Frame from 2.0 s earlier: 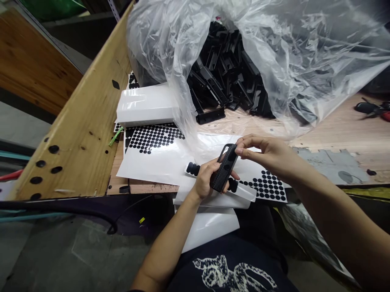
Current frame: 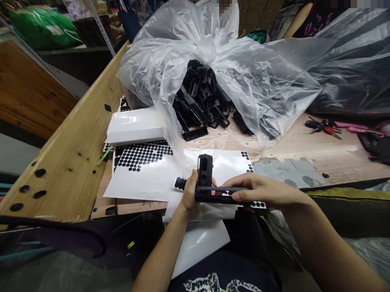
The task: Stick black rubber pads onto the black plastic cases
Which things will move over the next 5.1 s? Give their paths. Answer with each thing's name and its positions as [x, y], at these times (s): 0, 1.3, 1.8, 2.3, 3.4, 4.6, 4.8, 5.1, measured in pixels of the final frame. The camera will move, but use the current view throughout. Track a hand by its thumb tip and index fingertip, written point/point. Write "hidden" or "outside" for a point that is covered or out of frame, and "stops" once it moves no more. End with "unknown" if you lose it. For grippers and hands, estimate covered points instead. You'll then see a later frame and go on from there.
black plastic case: [205, 173] [196, 170] [197, 169] [197, 168] [204, 173] [203, 172] [202, 173] [200, 173]
black plastic case: [218, 194] [203, 176] [206, 176] [206, 176] [209, 181] [209, 180] [208, 182] [206, 178]
small round black rubber pad: hidden [220, 177] [208, 175] [208, 176] [210, 181] hidden hidden hidden
black rubber pad: hidden hidden hidden hidden [216, 165] [213, 165] [212, 166] [207, 163]
left hand: [195, 167]/[215, 177] [200, 170]/[202, 169] [202, 171]/[202, 167] [203, 171]/[202, 167] [204, 173]/[204, 160] [203, 173]/[205, 161] [202, 172]/[204, 162] [203, 172]/[204, 165]
right hand: [230, 197]/[217, 195] [222, 176]/[223, 179] [207, 176]/[211, 179] [206, 175]/[212, 179] [220, 163]/[220, 166] [215, 165]/[213, 162] [210, 162]/[209, 146] [220, 126]/[224, 123]

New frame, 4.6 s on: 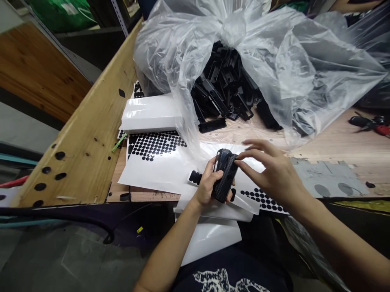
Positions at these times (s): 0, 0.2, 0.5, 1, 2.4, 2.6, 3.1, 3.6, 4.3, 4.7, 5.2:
black plastic case: [221, 167] [220, 169] [218, 168] [210, 160] [212, 164] stops
black plastic case: [226, 177] [225, 178] [224, 175] [219, 163] [219, 171] stops
black plastic case: hidden hidden hidden [240, 178] [226, 178] stops
black rubber pad: [233, 161] [232, 162] [227, 159] [218, 154] hidden hidden hidden hidden hidden hidden hidden
small round black rubber pad: hidden hidden hidden hidden hidden hidden [261, 156] [233, 172] [231, 174] [231, 175] [228, 176]
left hand: [222, 169]/[222, 156] [221, 168]/[222, 156] [224, 168]/[222, 160] [217, 161]/[213, 153] [222, 165]/[219, 161] [221, 166]/[219, 161] [223, 166]/[220, 161] stops
right hand: [237, 162]/[235, 158] [231, 158]/[229, 139] [242, 117]/[247, 114] [258, 165]/[248, 167] [266, 154]/[266, 155] [278, 153]/[276, 154] [261, 157]/[264, 159] [232, 174]/[234, 176] [228, 175]/[234, 177] [229, 175]/[235, 178] [229, 177]/[233, 148]

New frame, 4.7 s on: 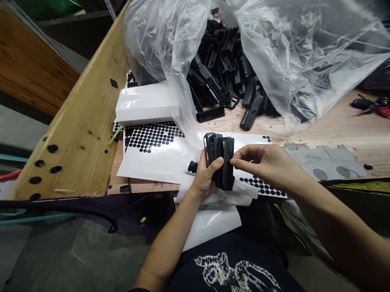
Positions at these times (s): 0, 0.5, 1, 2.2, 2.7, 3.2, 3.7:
black plastic case: [228, 164] [226, 164] [223, 166] [223, 170] stops
small round black rubber pad: [230, 161] [227, 163] [223, 165] [224, 169] stops
black rubber pad: hidden hidden [232, 180] [230, 151] stops
right hand: [227, 162]/[233, 165] [227, 164]/[232, 135] [236, 179]/[238, 181] [233, 148]/[235, 152] stops

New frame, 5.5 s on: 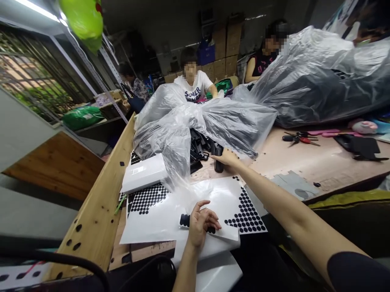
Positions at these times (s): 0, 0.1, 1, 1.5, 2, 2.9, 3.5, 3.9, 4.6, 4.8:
black plastic case: hidden hidden hidden hidden [236, 185] [207, 204] [203, 208] stops
small round black rubber pad: hidden hidden hidden hidden hidden hidden [233, 178] [205, 204] stops
left hand: [209, 208]/[209, 203] [208, 208]/[208, 203] [205, 207]/[208, 204] [204, 206]/[207, 202] [212, 208]/[216, 205] [204, 203]/[208, 210] [200, 203]/[204, 204] [200, 205]/[205, 201] stops

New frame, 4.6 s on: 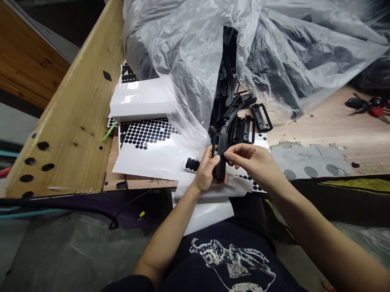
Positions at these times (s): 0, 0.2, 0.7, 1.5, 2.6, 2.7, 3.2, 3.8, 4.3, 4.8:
black plastic case: [219, 157] [219, 157] [220, 158] [224, 160] [223, 160] [223, 160] [222, 161] [224, 163] [220, 157] [214, 152]
black plastic case: hidden hidden hidden hidden hidden hidden hidden hidden [261, 117] [222, 163]
black rubber pad: hidden hidden hidden [235, 144] [231, 145] [231, 145] [230, 146] [232, 150] [219, 143] hidden
left hand: [219, 154]/[223, 149] [219, 155]/[223, 150] [219, 155]/[223, 151] [221, 154]/[226, 156] [222, 155]/[227, 155] [222, 155]/[226, 155] [220, 155]/[225, 155] [231, 162]/[227, 159] [226, 155]/[223, 155] [228, 160]/[220, 149]
right hand: [221, 155]/[226, 158] [220, 155]/[226, 157] [222, 155]/[230, 150] [241, 140]/[239, 143] [234, 143]/[234, 145] [234, 143]/[234, 145] [235, 144]/[234, 139] [230, 150]/[227, 143] [270, 123]/[268, 125] [234, 172]/[235, 179]

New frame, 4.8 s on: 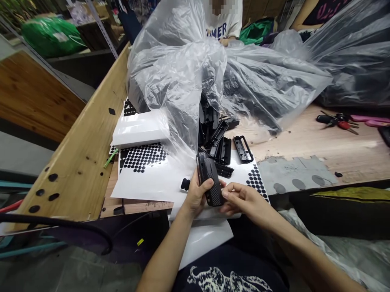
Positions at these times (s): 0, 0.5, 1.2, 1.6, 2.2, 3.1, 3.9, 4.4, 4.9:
left hand: [215, 179]/[210, 169] [204, 172]/[210, 172] [206, 172]/[209, 168] [208, 172]/[209, 166] [208, 173]/[209, 166] [204, 175]/[208, 163] stops
right hand: [222, 190]/[225, 197] [254, 155]/[252, 155] [220, 179]/[223, 182] [210, 179]/[214, 182] [209, 179]/[215, 180] [220, 165]/[222, 168] [214, 165]/[217, 169] [214, 166]/[216, 168] [215, 167]/[213, 154]

